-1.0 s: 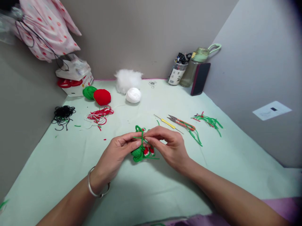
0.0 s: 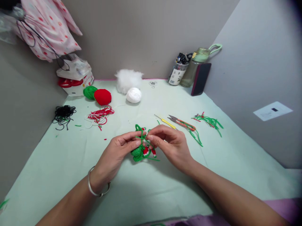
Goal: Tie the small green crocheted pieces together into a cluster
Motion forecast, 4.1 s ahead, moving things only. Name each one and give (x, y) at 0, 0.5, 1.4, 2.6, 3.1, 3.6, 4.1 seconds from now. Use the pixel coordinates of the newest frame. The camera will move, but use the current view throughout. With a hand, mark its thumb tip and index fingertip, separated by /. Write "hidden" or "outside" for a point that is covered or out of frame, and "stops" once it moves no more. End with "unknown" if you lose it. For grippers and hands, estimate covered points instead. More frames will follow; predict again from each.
green and red crocheted cluster: (142, 149) (142, 151) (134, 148) (139, 154) (139, 157) (140, 163) (139, 159)
metal yarn needle: hidden hidden hidden (148, 141) (147, 146) (153, 148) (153, 148)
left hand: (143, 140)/(145, 132) (144, 141)/(146, 131) (141, 139)/(143, 137) (146, 145)/(143, 150) (143, 142)/(143, 149) (146, 154)/(143, 161) (148, 149)/(147, 151)
right hand: (147, 137)/(147, 139) (146, 139)/(145, 141) (153, 128)/(147, 128) (149, 130)/(149, 132) (149, 133)/(147, 136) stops

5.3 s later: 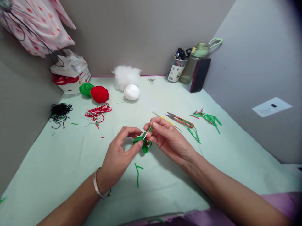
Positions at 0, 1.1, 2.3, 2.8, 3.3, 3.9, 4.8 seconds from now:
green and red crocheted cluster: (143, 143) (139, 149) (142, 141) (135, 149) (136, 153) (133, 150) (134, 153)
metal yarn needle: (147, 133) (148, 136) (145, 136) (146, 138) (146, 143) (148, 144) (148, 144)
left hand: (142, 140)/(141, 136) (142, 138)/(143, 140) (135, 132)/(138, 129) (138, 135)/(136, 135) (141, 144)/(140, 144) (143, 153)/(137, 147) (136, 149)/(135, 152)
right hand: (152, 123)/(152, 126) (151, 123)/(151, 126) (149, 125)/(150, 127) (149, 125)/(149, 128) (147, 130)/(147, 134) stops

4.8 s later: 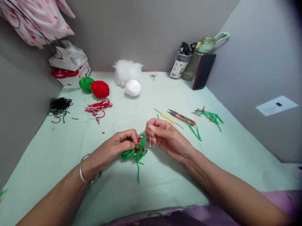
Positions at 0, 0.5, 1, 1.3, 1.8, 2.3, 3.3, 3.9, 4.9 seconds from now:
green and red crocheted cluster: (135, 149) (134, 145) (136, 150) (135, 150) (135, 146) (140, 152) (137, 157) (139, 142) (134, 140)
metal yarn needle: (150, 140) (148, 140) (146, 145) (149, 142) (148, 144) (146, 145) (148, 157) (148, 130) (143, 128)
left hand: (137, 145)/(136, 148) (143, 140)/(140, 143) (140, 145)/(139, 148) (140, 145)/(137, 148) (143, 142)/(143, 145) (145, 143)/(144, 145) (143, 149)/(144, 149) (140, 131)/(145, 143) (135, 125)/(134, 127)
right hand: (148, 128)/(150, 131) (147, 128)/(148, 131) (144, 133)/(145, 136) (147, 130)/(149, 133) (146, 130)/(149, 134) (145, 134)/(146, 136) (147, 139)/(149, 142) (150, 125)/(150, 125) (145, 127)/(146, 127)

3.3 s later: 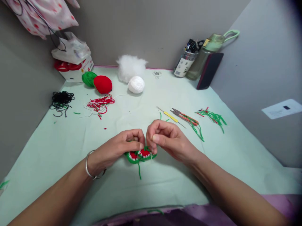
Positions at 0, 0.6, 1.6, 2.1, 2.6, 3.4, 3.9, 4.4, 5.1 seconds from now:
green and red crocheted cluster: (140, 154) (142, 139) (136, 137) (135, 137) (135, 137) (142, 144) (140, 147) (141, 152) (149, 144)
metal yarn needle: (151, 154) (152, 127) (146, 126) (145, 129) (147, 122) (152, 123) (149, 125) (141, 140) (152, 120)
left hand: (145, 146)/(146, 147) (144, 128)/(148, 140) (139, 122)/(138, 124) (137, 122)/(136, 123) (144, 130)/(143, 129) (148, 144)/(150, 134) (151, 138)/(147, 144) (152, 144)/(150, 148) (157, 155)/(150, 141)
right hand: (151, 136)/(153, 140) (155, 122)/(154, 122) (149, 125)/(149, 125) (150, 125)/(150, 126) (150, 121)/(151, 123) (156, 122)/(155, 126) (157, 125)/(155, 129) (152, 137)/(149, 142) (156, 121)/(158, 124)

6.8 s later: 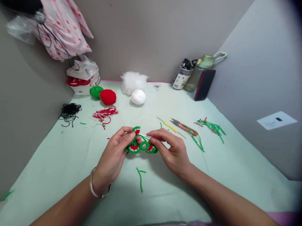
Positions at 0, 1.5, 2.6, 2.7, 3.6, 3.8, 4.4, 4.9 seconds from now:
green and red crocheted cluster: (140, 144) (143, 151) (144, 156) (145, 157) (144, 154) (142, 154) (143, 151) (140, 157)
left hand: (136, 132)/(135, 131) (144, 139)/(145, 141) (148, 144)/(145, 147) (148, 146)/(144, 147) (147, 144)/(141, 147) (146, 144)/(140, 147) (145, 140)/(139, 144) (143, 145)/(137, 149)
right hand: (152, 139)/(147, 138) (149, 141)/(148, 144) (148, 145)/(145, 146) (149, 147)/(148, 150) (148, 139)/(147, 144) (150, 141)/(146, 145) (147, 139)/(144, 143) (147, 150)/(137, 152)

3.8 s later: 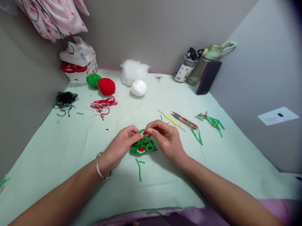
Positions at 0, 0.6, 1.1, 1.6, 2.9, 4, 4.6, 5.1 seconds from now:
right hand: (151, 133)/(147, 137) (147, 131)/(145, 135) (148, 141)/(137, 143) (146, 134)/(146, 140) (148, 131)/(152, 129) (146, 132)/(149, 136) (144, 132)/(147, 137) (143, 131)/(147, 137)

